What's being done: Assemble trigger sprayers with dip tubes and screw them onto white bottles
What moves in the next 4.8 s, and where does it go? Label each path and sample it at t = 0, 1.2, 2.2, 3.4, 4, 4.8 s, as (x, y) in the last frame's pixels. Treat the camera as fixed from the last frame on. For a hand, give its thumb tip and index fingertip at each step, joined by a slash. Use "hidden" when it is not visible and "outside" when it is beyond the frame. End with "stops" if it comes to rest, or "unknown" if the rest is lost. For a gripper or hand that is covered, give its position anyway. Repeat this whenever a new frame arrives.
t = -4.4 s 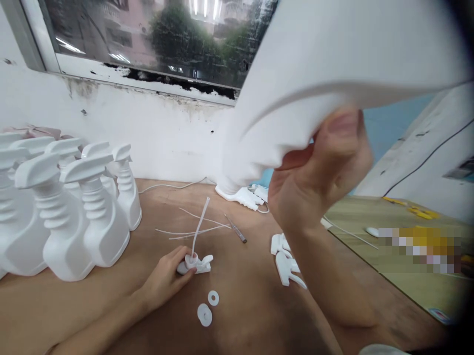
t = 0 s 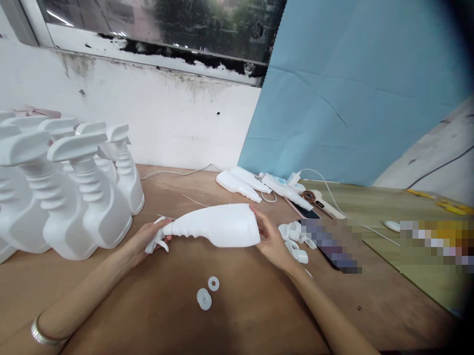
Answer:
white trigger sprayer head: (157, 239) (174, 163) (171, 162) hidden (148, 138) (148, 138)
white plastic bottle: (219, 226) (217, 219) (230, 220) hidden (153, 185) (153, 185)
white trigger sprayer head: (298, 253) (298, 253) (298, 253) (298, 253) (251, 255) (218, 244)
white ring gasket: (213, 283) (213, 283) (213, 283) (213, 283) (213, 283) (210, 251)
left hand: (173, 220)/(174, 223) (188, 166)/(170, 144) (203, 160)/(196, 160) unknown
right hand: (247, 235)/(250, 206) (248, 225)/(230, 241) (250, 244)/(261, 231) (304, 241)/(316, 241) (256, 258)/(254, 247) (213, 249)/(214, 232)

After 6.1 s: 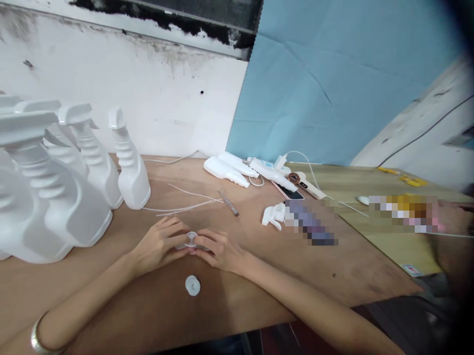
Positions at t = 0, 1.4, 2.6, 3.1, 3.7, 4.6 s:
white trigger sprayer head: (190, 241) (183, 245) (180, 246) stops
translucent dip tube: (188, 208) (227, 171) (214, 182) (218, 229) (200, 219) (206, 207)
right hand: (194, 253)/(191, 245) (218, 198)/(215, 194) (189, 234)/(191, 227) (191, 237)/(186, 239) (190, 238)/(184, 241) (188, 243)/(184, 238)

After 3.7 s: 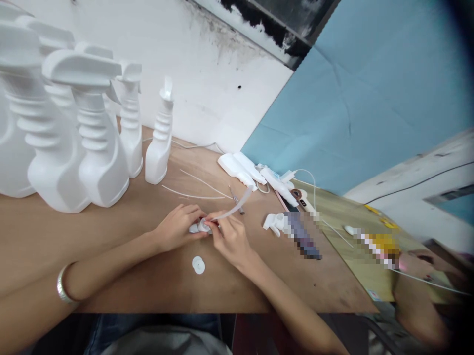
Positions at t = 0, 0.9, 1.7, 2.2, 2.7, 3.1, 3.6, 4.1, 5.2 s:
white trigger sprayer head: (200, 227) (200, 228) (206, 228) (206, 228) (204, 225) (198, 237) (188, 220) (195, 218) (193, 208)
translucent dip tube: (236, 208) (240, 198) (234, 198) (232, 196) hidden hidden hidden hidden hidden
white plastic bottle: (234, 168) (234, 168) (259, 133) hidden (264, 170) (253, 183) (259, 206) (259, 208) (253, 208)
left hand: (208, 233)/(204, 224) (209, 234)/(205, 225) (206, 233)/(208, 224) (207, 234)/(208, 225) (213, 225)/(210, 222) (210, 217)/(212, 217) (202, 199)/(201, 207) (209, 207)/(201, 202) (213, 218)/(203, 198)
right hand: (211, 223)/(207, 224) (208, 227)/(206, 221) (267, 147)/(269, 141) unknown

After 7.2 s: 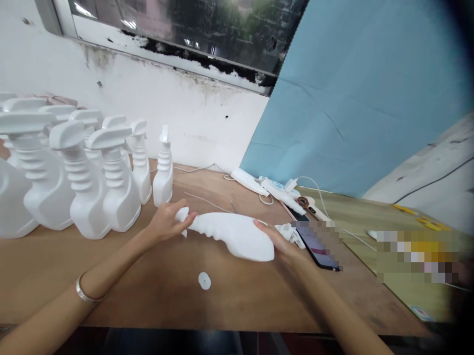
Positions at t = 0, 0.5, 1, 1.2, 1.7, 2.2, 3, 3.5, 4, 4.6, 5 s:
white trigger sprayer head: (182, 217) (191, 215) (240, 204) (240, 187) (236, 170) (169, 150) (159, 141) (156, 143) stops
white plastic bottle: (237, 235) (240, 250) (227, 232) (221, 231) (215, 225) (170, 205) (158, 198) stops
white ring gasket: (204, 282) (204, 282) (204, 282) (204, 282) (204, 282) (204, 282) (204, 282) (204, 282) (205, 245) (200, 232) (201, 236)
white trigger sprayer head: (285, 233) (285, 233) (285, 233) (285, 233) (285, 233) (285, 233) (285, 233) (285, 233) (285, 233) (274, 227) (248, 221)
left hand: (195, 218)/(188, 219) (215, 255)/(200, 255) (248, 213)/(243, 198) (249, 198)/(240, 178) (240, 186)/(241, 155) (125, 162)/(126, 152) (161, 237)/(168, 235) (209, 282)/(212, 282) (206, 242)/(205, 247) (204, 231)/(205, 233) (206, 231)/(204, 230)
right hand: (255, 221)/(247, 229) (244, 228)/(240, 241) (213, 205)/(212, 186) (213, 197)/(215, 191) (209, 183)/(210, 177) (155, 161)/(164, 157) (142, 162)/(161, 145) (248, 186)/(254, 173) (279, 214)/(276, 209) (277, 233)/(274, 226) (242, 230)/(249, 227)

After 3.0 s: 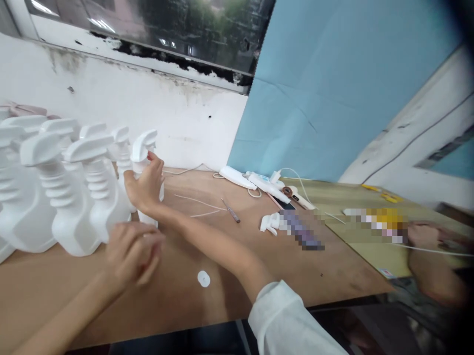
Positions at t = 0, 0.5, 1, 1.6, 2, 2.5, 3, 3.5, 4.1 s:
white ring gasket: (204, 280) (204, 280) (201, 245) (196, 232) (197, 236) (201, 239) (198, 243) (199, 238) (199, 233)
white trigger sprayer head: (269, 224) (269, 224) (269, 224) (262, 219) (238, 217) (207, 239) (195, 236) (200, 235) (201, 234)
left hand: (155, 243)/(163, 241) (208, 280)/(211, 279) (202, 242)/(200, 247) (198, 231)/(200, 233) (200, 231)/(198, 231) (201, 234)/(197, 238) (199, 237)/(198, 237) (198, 243)/(199, 240) (201, 242)/(197, 238)
right hand: (128, 170)/(146, 151) (235, 183)/(240, 170) (266, 206)/(263, 202) (266, 223)/(263, 217) (234, 225)/(240, 222) (201, 250)/(206, 243) (198, 250)/(201, 246) (204, 246)/(200, 240) (203, 242)/(201, 240)

